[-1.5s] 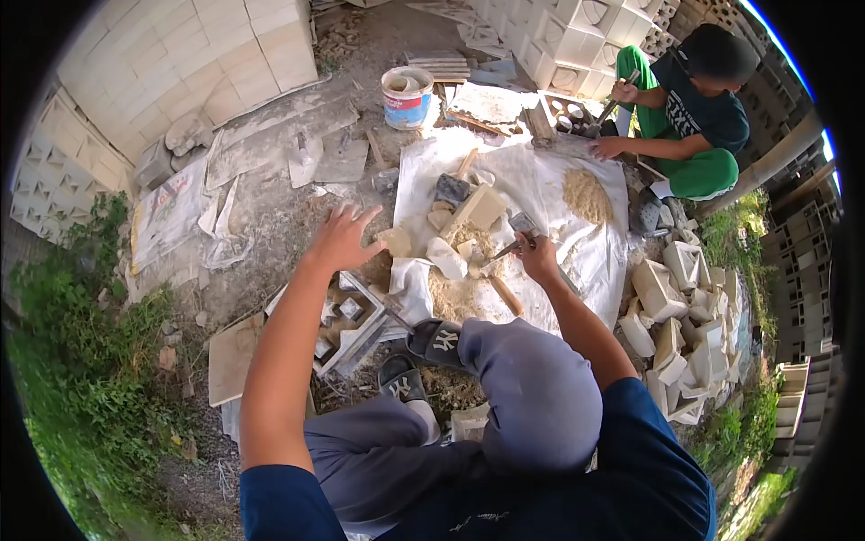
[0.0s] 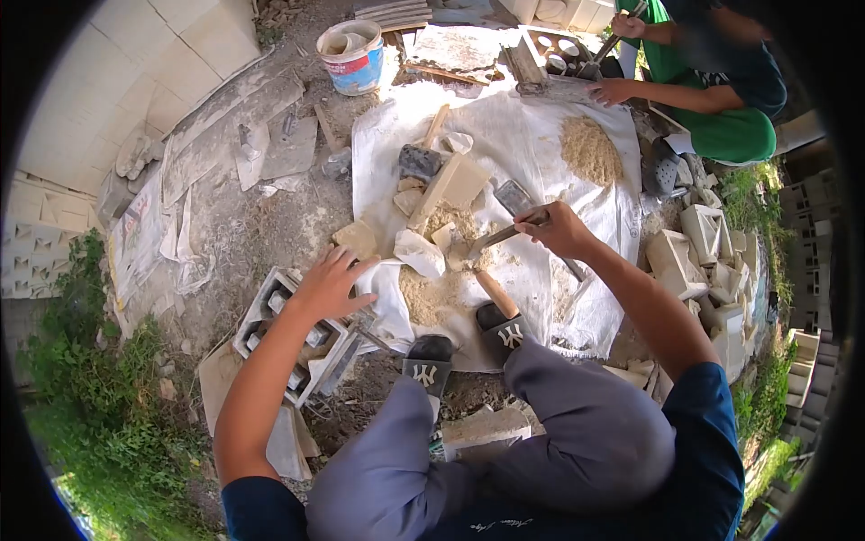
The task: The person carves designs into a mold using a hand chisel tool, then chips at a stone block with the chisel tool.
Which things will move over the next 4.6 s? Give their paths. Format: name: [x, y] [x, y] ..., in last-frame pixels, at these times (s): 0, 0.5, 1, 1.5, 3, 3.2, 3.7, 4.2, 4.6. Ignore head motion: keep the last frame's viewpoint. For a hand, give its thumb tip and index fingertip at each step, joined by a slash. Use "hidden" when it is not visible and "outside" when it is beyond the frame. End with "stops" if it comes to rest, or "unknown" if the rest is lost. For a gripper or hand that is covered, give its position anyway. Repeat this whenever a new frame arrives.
metal hand chisel tool: [500, 235] [489, 226] [490, 244] [479, 225] [496, 257] [499, 261] [496, 232] [485, 241] [460, 254]
white stone block: [419, 253] [424, 256] [426, 261] [422, 289] [440, 270] [430, 274] [440, 256] [436, 270] [434, 279]
left hand: [373, 295]/[375, 254] [418, 275]/[416, 236] [434, 283]/[422, 248] [412, 299]/[415, 273] [448, 282]/[429, 261] [438, 287]/[419, 274] [450, 271]/[434, 248] [439, 278]/[415, 251] [438, 287]/[420, 264]
right hand: [521, 227]/[520, 224] [499, 206]/[498, 203] [490, 243]/[489, 238] [479, 212]/[483, 211] [490, 224]/[508, 258] [490, 235]/[506, 266] [493, 211]/[500, 236] [493, 207]/[497, 244] [452, 224]/[464, 252]

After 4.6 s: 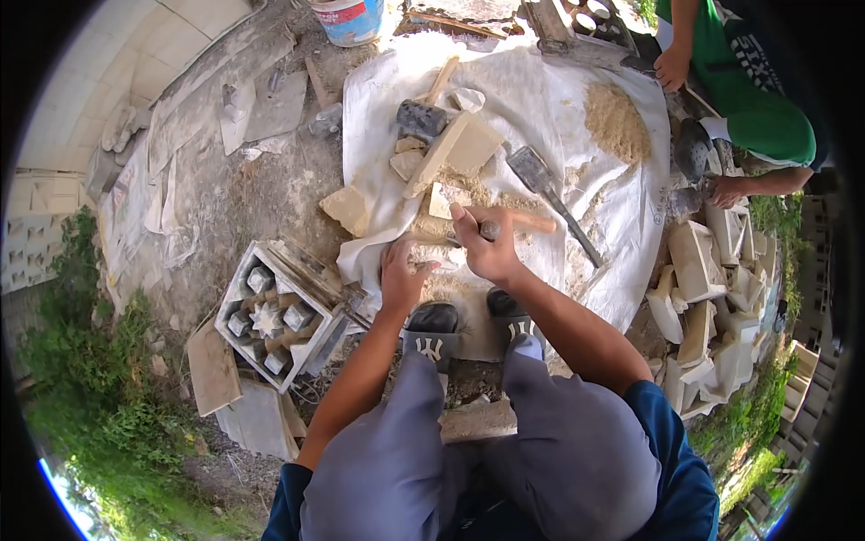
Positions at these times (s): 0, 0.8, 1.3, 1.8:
metal hand chisel tool: [462, 237] [484, 211] [464, 246] [496, 239]
left hand: [436, 266]/[416, 239] [431, 273]/[419, 250] [438, 272]/[418, 250] [456, 259]/[431, 248]
right hand: [454, 200]/[467, 234] [479, 160]/[488, 219] [451, 228]/[470, 251] [538, 212]/[520, 251]

